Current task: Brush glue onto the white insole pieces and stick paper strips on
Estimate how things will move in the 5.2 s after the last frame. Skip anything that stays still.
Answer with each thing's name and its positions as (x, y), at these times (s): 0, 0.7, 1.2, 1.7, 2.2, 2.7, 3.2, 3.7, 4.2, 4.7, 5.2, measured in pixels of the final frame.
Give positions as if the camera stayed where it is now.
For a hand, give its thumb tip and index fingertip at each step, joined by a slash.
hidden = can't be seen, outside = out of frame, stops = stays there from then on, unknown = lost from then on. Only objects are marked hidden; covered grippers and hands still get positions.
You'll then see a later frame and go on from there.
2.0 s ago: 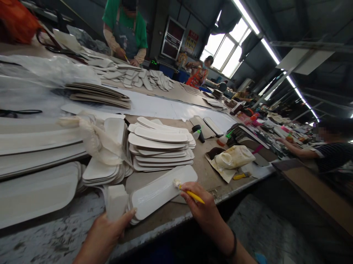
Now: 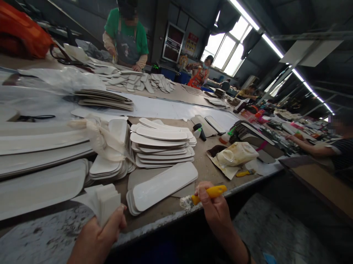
yellow-handled glue brush: (205, 194) (180, 204) (191, 197) (159, 181) (155, 182) (153, 183) (155, 183) (193, 171) (191, 171) (203, 170) (206, 173)
bundle of paper strips: (107, 207) (143, 216) (117, 226) (120, 202) (120, 200) (122, 198) (122, 196) (121, 197) (122, 194) (122, 195) (121, 197)
translucent paper strip: hidden (160, 202) (166, 224) (171, 196) (173, 194) (174, 193) (173, 194) (164, 186) stops
left hand: (128, 205)/(123, 225) (163, 215)/(162, 223) (140, 221)/(138, 228) (140, 198)/(128, 219) (139, 198)/(127, 220) (142, 193)/(134, 209) (143, 193)/(131, 209) (142, 193)/(131, 213) (141, 194)/(130, 218) (141, 195)/(130, 220) (140, 198)/(134, 217)
right hand: (201, 187)/(196, 194) (166, 193)/(169, 199) (179, 186)/(181, 193) (152, 189)/(159, 191) (150, 190)/(154, 190) (150, 189)/(153, 189) (156, 192)/(159, 189) (189, 172)/(191, 173) (188, 173)/(190, 173) (198, 168)/(198, 175) (196, 170)/(197, 173)

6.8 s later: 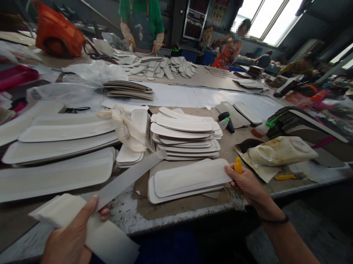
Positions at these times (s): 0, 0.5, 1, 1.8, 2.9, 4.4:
yellow-handled glue brush: (238, 176) (248, 182) (241, 192) (231, 203) (228, 193) (225, 171)
bundle of paper strips: hidden hidden (98, 213) (109, 210) (115, 198) (125, 189)
white insole piece: (193, 177) (193, 180) (179, 195) (173, 203) (178, 191) (180, 129)
translucent paper strip: (193, 177) (192, 180) (179, 195) (173, 204) (177, 191) hidden
right hand: (223, 167)/(228, 171) (234, 167)/(236, 173) (226, 176)/(228, 182) (220, 183)/(222, 193) (216, 176)/(218, 185) (235, 153)/(214, 165)

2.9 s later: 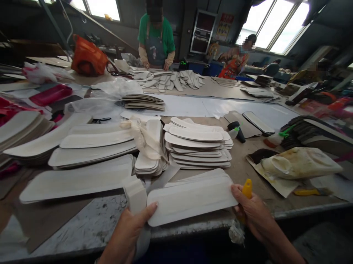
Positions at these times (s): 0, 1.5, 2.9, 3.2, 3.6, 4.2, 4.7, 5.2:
yellow-handled glue brush: (243, 205) (240, 181) (226, 207) (243, 208) (195, 210) (215, 204) (254, 201) (227, 219)
bundle of paper strips: (137, 202) (144, 194) (153, 199) (152, 199) (150, 200) stops
white insole piece: (192, 199) (192, 139) stops
left hand: (161, 199)/(158, 193) (163, 196)/(158, 219) (169, 204)/(166, 219) stops
right hand: (230, 186)/(232, 196) (249, 164)/(228, 175) (220, 202)/(217, 199) (232, 203)/(229, 198) (196, 205)/(194, 207) (204, 197)/(204, 198) (245, 193)/(244, 193) (219, 211)/(214, 207)

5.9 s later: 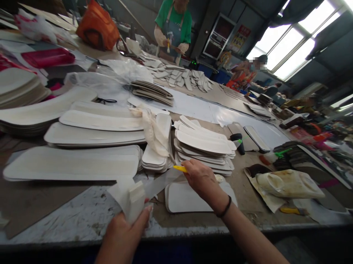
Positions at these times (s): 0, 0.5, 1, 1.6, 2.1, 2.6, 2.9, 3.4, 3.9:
yellow-handled glue brush: (184, 169) (183, 171) (201, 175) (241, 224) (239, 201) (233, 196) (229, 195) stops
bundle of paper strips: (132, 202) (129, 191) (138, 198) (151, 208) (170, 186) (172, 181) (171, 181) (160, 181) (162, 184)
translucent paper strip: (161, 183) (159, 184) (160, 192) (185, 225) (197, 198) stops
left hand: (150, 203)/(146, 201) (128, 204)/(128, 203) unknown
right hand: (187, 169)/(184, 168) (180, 169)/(176, 169) (201, 180)/(198, 181) (233, 222)/(232, 228) (235, 197)/(233, 204) (232, 195)/(230, 199) (229, 196)/(228, 198) stops

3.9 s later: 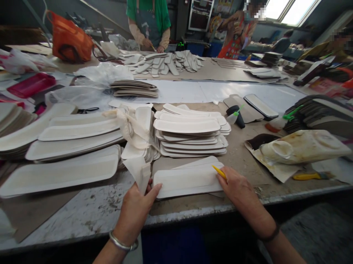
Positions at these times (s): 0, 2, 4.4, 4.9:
yellow-handled glue brush: (221, 173) (246, 187) (248, 189) (249, 188)
white insole piece: (189, 181) (189, 183) (173, 192) (173, 192)
translucent paper strip: (189, 181) (189, 183) (173, 193) (174, 193)
right hand: (219, 175)/(219, 177) (226, 174)/(227, 177) (226, 179)/(223, 181) (229, 180)/(226, 182)

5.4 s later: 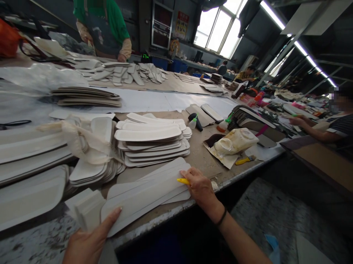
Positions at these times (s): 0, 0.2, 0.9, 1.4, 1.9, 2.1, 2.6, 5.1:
yellow-handled glue brush: (189, 182) (186, 181) (188, 179) (191, 175) (203, 181) (201, 185) (198, 191) (203, 167)
bundle of paper strips: hidden (88, 211) (91, 211) (90, 211) (84, 217) (74, 221) (86, 222) (71, 221)
white insole piece: (148, 198) (147, 198) (147, 199) (147, 199) (150, 199) (151, 200) (147, 203) (152, 181)
right hand: (188, 178)/(181, 173) (188, 178)/(181, 178) (185, 178)/(183, 175) (188, 175)/(187, 174) (185, 177)/(189, 182) (183, 182)/(187, 184) (187, 176)/(194, 187) (190, 177)/(195, 174)

